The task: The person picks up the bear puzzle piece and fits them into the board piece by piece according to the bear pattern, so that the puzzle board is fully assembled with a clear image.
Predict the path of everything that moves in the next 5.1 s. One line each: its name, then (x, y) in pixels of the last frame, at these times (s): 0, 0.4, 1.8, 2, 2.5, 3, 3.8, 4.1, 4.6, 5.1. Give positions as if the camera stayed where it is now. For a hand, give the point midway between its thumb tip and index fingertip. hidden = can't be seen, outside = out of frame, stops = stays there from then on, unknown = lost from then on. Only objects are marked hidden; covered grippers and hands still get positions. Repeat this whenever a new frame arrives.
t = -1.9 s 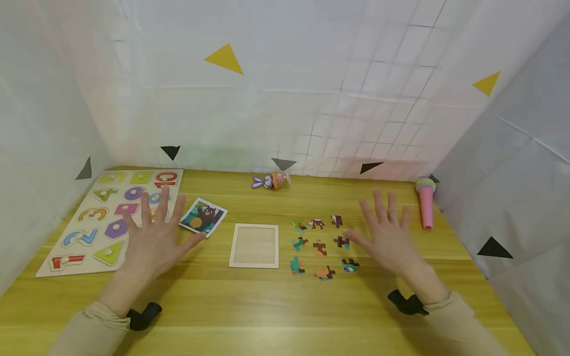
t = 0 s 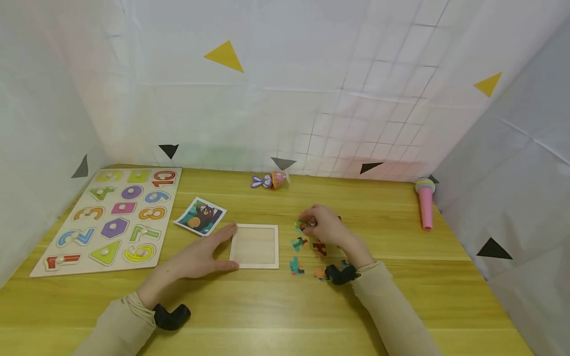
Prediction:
green corner jigsaw piece: (299, 226) (299, 227) (290, 226) (282, 226) (257, 228) (245, 233) stops
right hand: (307, 226) (307, 228) (297, 224) (290, 225) (264, 229) (253, 234) stops

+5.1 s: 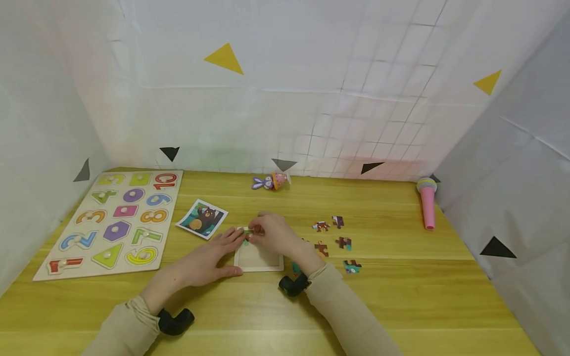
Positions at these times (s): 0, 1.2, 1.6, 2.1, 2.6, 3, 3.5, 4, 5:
right hand: (254, 235) (256, 235) (272, 234) (306, 227) (327, 224) (330, 226) stops

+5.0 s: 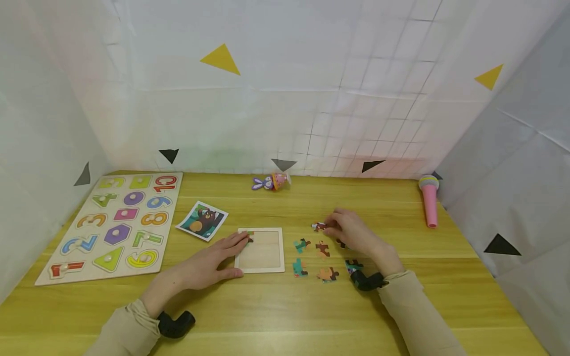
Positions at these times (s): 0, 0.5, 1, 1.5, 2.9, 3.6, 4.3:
bear-face jigsaw piece: (319, 227) (317, 225) (315, 224) (307, 225) (258, 234) stops
right hand: (330, 229) (329, 227) (327, 227) (319, 228) (269, 233) stops

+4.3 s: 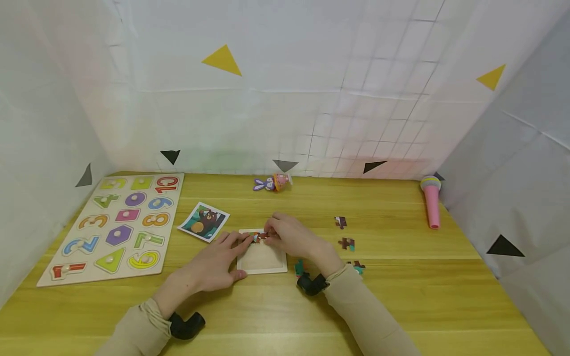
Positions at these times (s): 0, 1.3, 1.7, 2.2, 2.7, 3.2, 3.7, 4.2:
right hand: (271, 238) (272, 240) (272, 238) (273, 237) (274, 235) (294, 230) (328, 223) (353, 222)

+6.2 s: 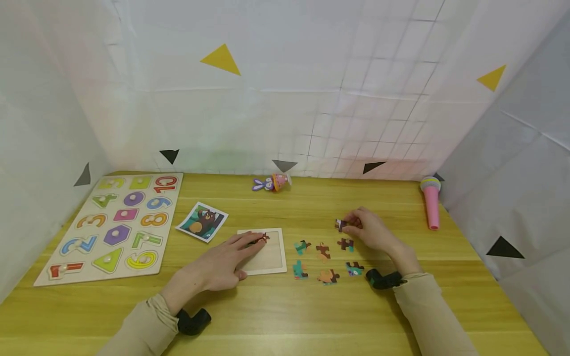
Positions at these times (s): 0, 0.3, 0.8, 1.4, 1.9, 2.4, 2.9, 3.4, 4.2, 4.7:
dark purple corner jigsaw piece: (341, 224) (342, 225) (338, 221) (313, 220) (290, 226) (275, 233) (272, 237) stops
right hand: (350, 226) (350, 226) (348, 222) (322, 221) (299, 227) (284, 233) (280, 237) (280, 237) (280, 241) (278, 237)

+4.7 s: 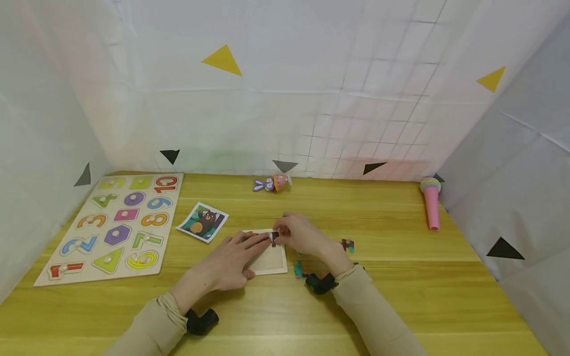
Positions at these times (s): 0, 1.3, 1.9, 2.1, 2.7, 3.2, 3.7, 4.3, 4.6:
right hand: (279, 237) (279, 237) (292, 229) (303, 234) (311, 245) stops

